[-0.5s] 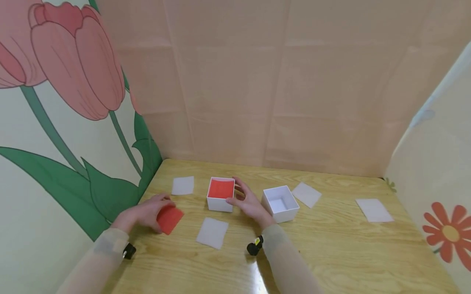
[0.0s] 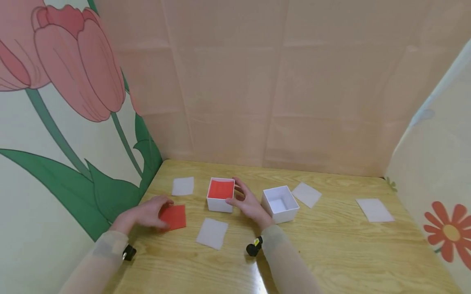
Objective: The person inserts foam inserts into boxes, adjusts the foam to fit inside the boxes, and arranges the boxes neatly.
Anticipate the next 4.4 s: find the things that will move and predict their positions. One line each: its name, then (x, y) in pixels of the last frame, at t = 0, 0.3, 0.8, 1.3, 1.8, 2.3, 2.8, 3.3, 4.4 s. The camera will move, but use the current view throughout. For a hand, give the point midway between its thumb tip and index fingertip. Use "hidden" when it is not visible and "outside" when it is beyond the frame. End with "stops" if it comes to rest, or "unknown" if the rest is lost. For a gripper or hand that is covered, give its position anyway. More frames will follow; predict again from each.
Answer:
red foam square: (174, 217) (173, 218) (175, 217) (175, 209) (206, 187) (225, 181) (228, 183) (226, 184) (222, 189)
left hand: (180, 216) (180, 217) (180, 218) (181, 209) (212, 189) (232, 181) (235, 183) (234, 183) (225, 182)

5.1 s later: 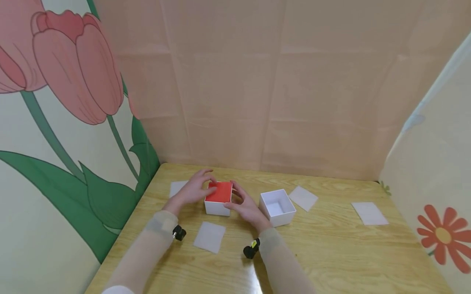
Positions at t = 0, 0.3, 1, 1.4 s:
left hand: (226, 187) (235, 185) stops

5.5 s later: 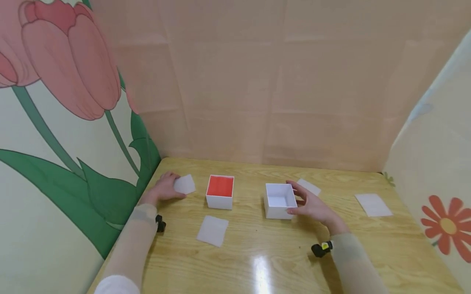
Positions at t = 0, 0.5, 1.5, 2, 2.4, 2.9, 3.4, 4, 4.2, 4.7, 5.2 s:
white foam square: (185, 185) (181, 184) (186, 181) (204, 177) (220, 177) (242, 182) (270, 191) (278, 194) stops
left hand: (191, 187) (187, 185) (193, 183) (211, 180) (226, 180) (249, 184) (278, 192) (287, 193) (288, 193) (291, 194) (291, 197)

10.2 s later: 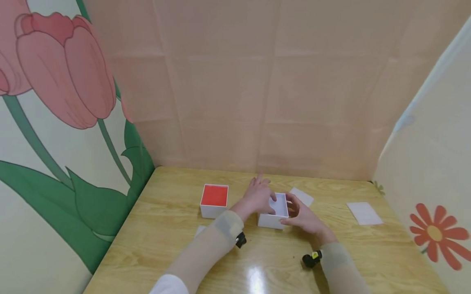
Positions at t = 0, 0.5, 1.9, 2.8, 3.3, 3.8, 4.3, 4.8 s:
white foam square: (200, 229) (200, 229) (200, 229) (200, 229) (210, 242) (210, 243) (213, 244) (225, 238)
left hand: (285, 208) (281, 207) (272, 198) (221, 234) (217, 243) (217, 242) (221, 241) (232, 238)

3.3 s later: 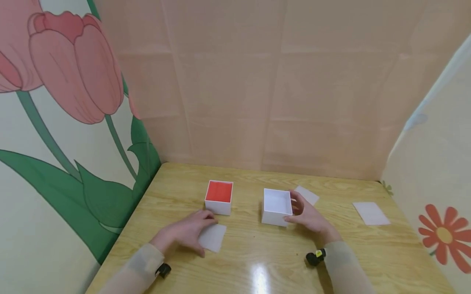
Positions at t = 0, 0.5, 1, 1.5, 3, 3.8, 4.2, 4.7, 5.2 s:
white foam square: (213, 238) (214, 239) (216, 240) (226, 236) (269, 198) (277, 197) (276, 198) stops
left hand: (221, 238) (222, 237) (225, 237) (236, 234) (279, 205) (287, 202) (288, 203) (287, 202) (284, 197)

